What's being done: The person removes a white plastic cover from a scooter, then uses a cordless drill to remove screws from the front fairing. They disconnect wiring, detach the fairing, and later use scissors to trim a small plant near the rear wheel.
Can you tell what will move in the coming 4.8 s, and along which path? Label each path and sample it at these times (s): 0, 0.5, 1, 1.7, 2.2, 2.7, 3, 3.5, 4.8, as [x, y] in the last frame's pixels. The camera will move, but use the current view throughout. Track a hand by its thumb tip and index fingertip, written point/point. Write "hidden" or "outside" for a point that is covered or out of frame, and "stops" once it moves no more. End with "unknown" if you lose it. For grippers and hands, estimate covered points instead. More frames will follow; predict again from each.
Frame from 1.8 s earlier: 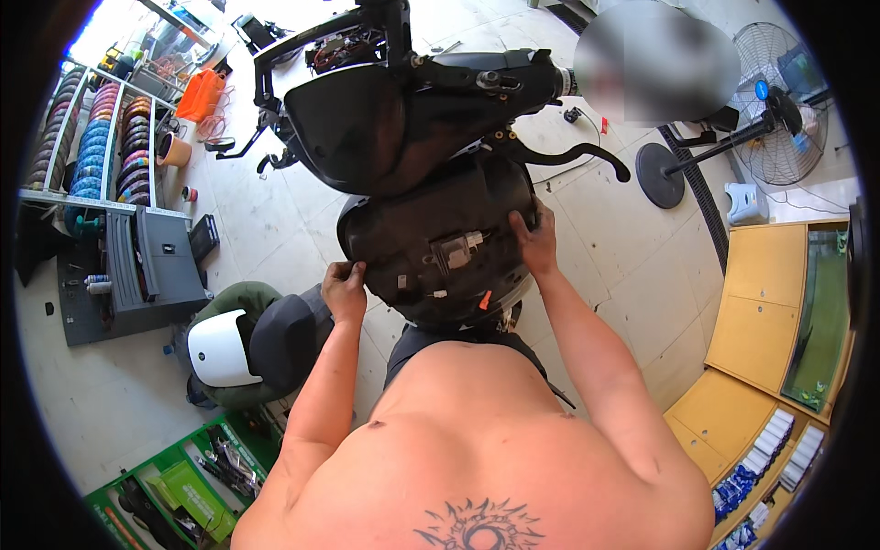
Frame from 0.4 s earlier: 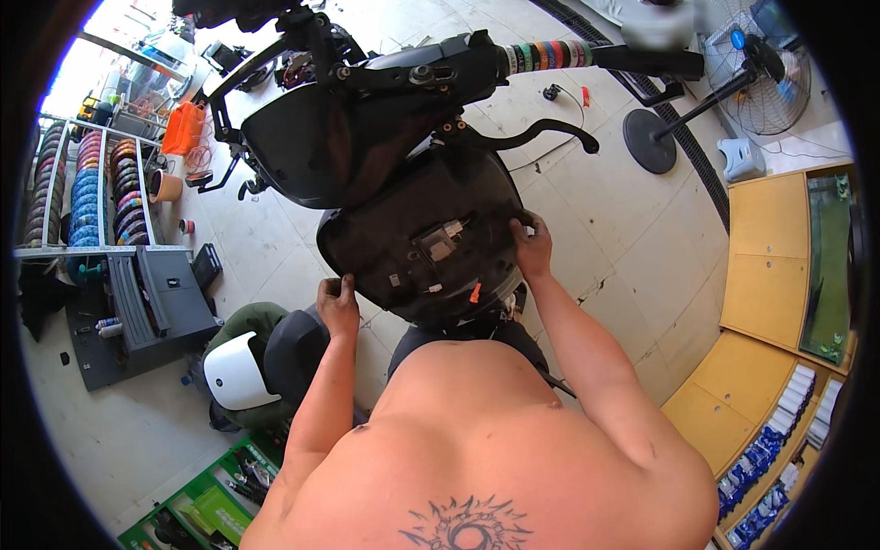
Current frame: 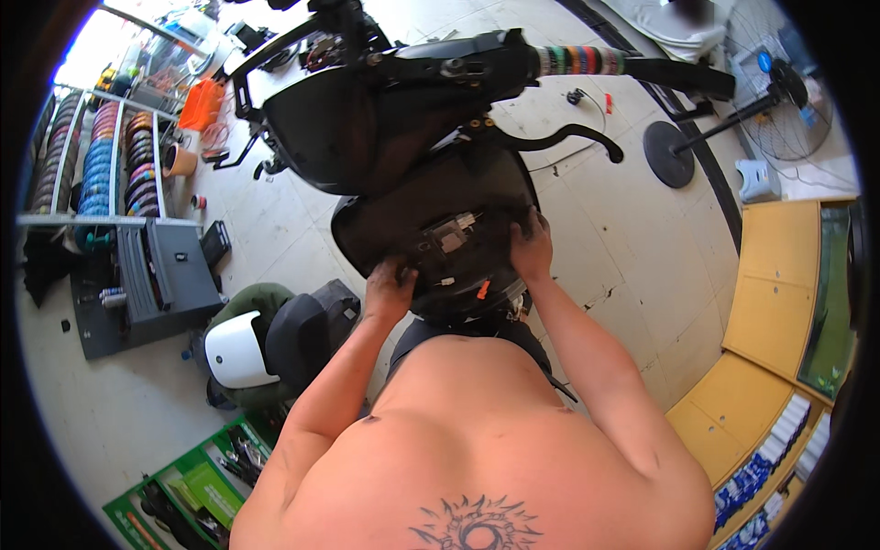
orange wire connector: [483, 289] [483, 289] [461, 276] [456, 270] [455, 270] [453, 269] stops
left hand: [413, 270]/[402, 260] [445, 292]/[449, 279] [439, 283]/[436, 271] [449, 280]/[447, 269] [449, 276]/[446, 269] [446, 276]/[446, 277] [443, 281]/[442, 274] [447, 277]/[442, 269] [443, 278]/[439, 276]
right hand: [516, 221]/[532, 205] [502, 275]/[501, 259] [465, 283]/[462, 271] [462, 272]/[461, 268] [462, 272]/[462, 269] [457, 273]/[458, 272] [490, 250]/[490, 244] [493, 243]/[494, 236] [460, 267]/[466, 261]

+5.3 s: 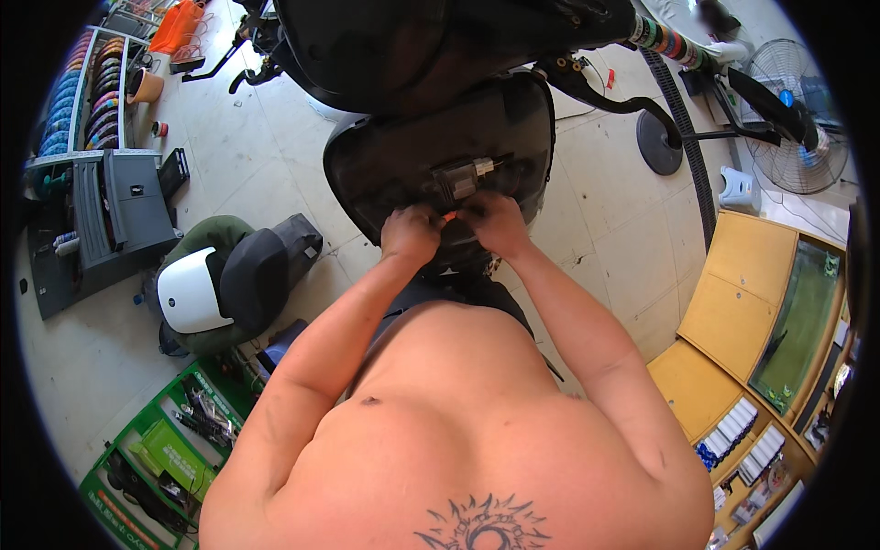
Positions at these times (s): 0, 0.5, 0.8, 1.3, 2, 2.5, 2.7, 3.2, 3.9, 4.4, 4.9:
left hand: [441, 222]/[434, 222] [437, 217]/[424, 211] [413, 230]/[406, 222] [428, 235]/[420, 225] [402, 243]/[397, 234] [383, 313]/[384, 307] [425, 297]/[426, 291] [425, 294]/[453, 298] [367, 256]/[370, 248] [417, 155]/[418, 158] [356, 257]/[355, 256]
right hand: [463, 212]/[468, 209] [463, 208]/[474, 194] [469, 208]/[480, 199] [472, 229]/[476, 222] [505, 231]/[503, 232] [570, 268]/[564, 270] [582, 251]/[564, 258] [428, 330]/[421, 334] [555, 316]/[553, 317] [493, 344]/[497, 344] [520, 355]/[520, 353]

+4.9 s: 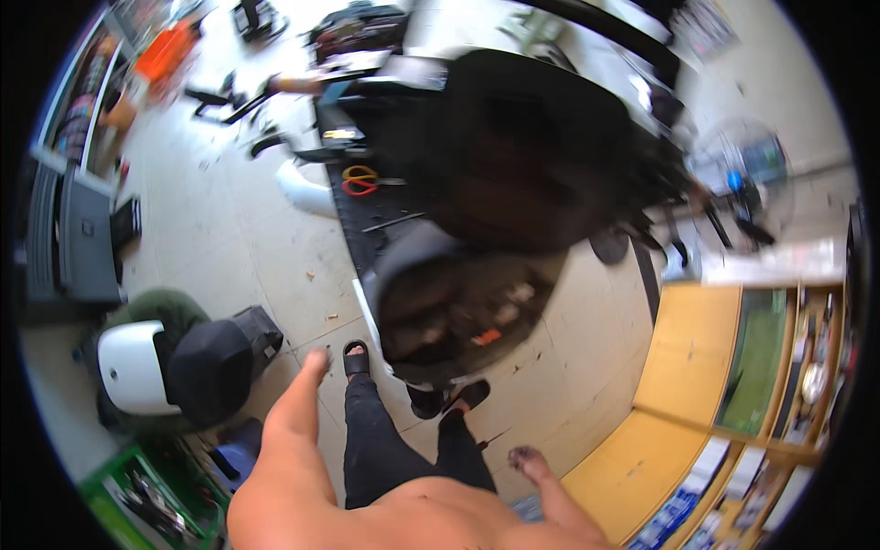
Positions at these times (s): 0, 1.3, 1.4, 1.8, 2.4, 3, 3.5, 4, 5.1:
red and yellow scissors: [366, 180] [366, 180] [366, 180] [366, 180] hidden hidden [472, 100] [438, 57] [419, 51]
left hand: [325, 364]/[324, 363] [548, 282]/[541, 281] [569, 257]/[561, 254] [524, 231]/[517, 230] [382, 211]/[373, 222] [388, 218]/[380, 230] [499, 128]/[502, 128] [438, 75]/[437, 78] [410, 81]/[407, 83]
right hand: [512, 453]/[509, 452] [639, 352]/[634, 354] [646, 330]/[641, 332] [637, 212]/[635, 214] [581, 113]/[583, 116] [515, 77]/[517, 81] [468, 70]/[470, 75] [437, 62]/[435, 70] [424, 56]/[414, 61]

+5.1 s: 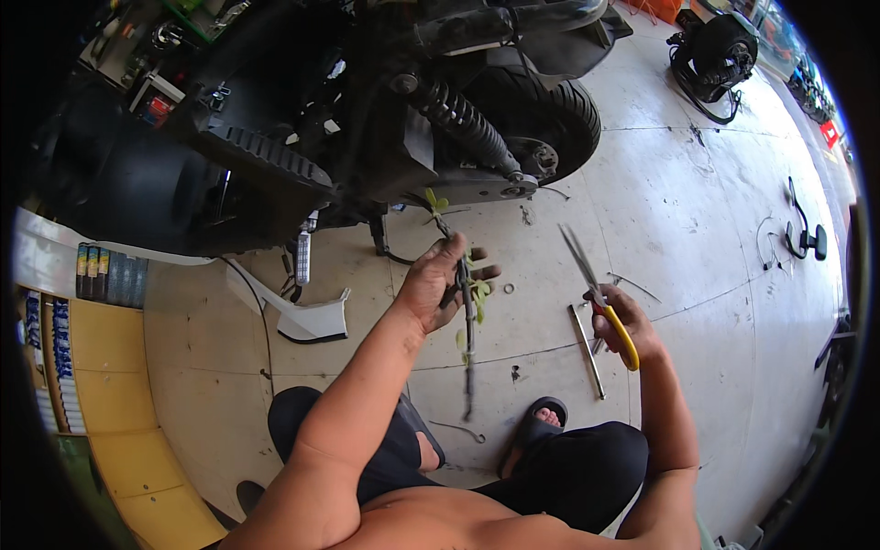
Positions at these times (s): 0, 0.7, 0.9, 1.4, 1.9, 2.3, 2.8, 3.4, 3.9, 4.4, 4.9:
red and yellow scissors: [602, 302] [486, 283] [460, 268] [456, 312] [459, 312] [457, 308] [451, 302] [462, 304] [461, 302] [473, 295] [438, 283]
black cable with green leaves: [463, 289] [468, 292] [459, 289] [464, 287] [466, 286] [467, 289] [463, 285] [462, 282] [459, 289] [447, 275] [440, 298]
small green leaf sprig: [477, 256] [475, 249] [471, 251] [477, 247] [478, 248] [479, 246] [476, 239] [477, 238] [476, 244] [472, 259] [467, 261]
left hand: [459, 241]/[471, 241] [460, 272]/[476, 256] [450, 276]/[468, 258] [456, 269]/[474, 249] [458, 270]/[474, 249] [459, 269]/[475, 246] [457, 266]/[472, 240] [456, 265]/[471, 240] [457, 268]/[473, 255] [440, 270]/[450, 266] [443, 271]/[457, 250]
right hand: [593, 322]/[591, 298] [498, 308]/[503, 299] [486, 308]/[489, 294] [482, 349]/[480, 348] [481, 349]/[482, 348] [478, 344]/[482, 342] [465, 334]/[481, 343] [478, 344]/[481, 334] [489, 354]/[484, 343] [514, 317]/[507, 291] [470, 333]/[467, 322]

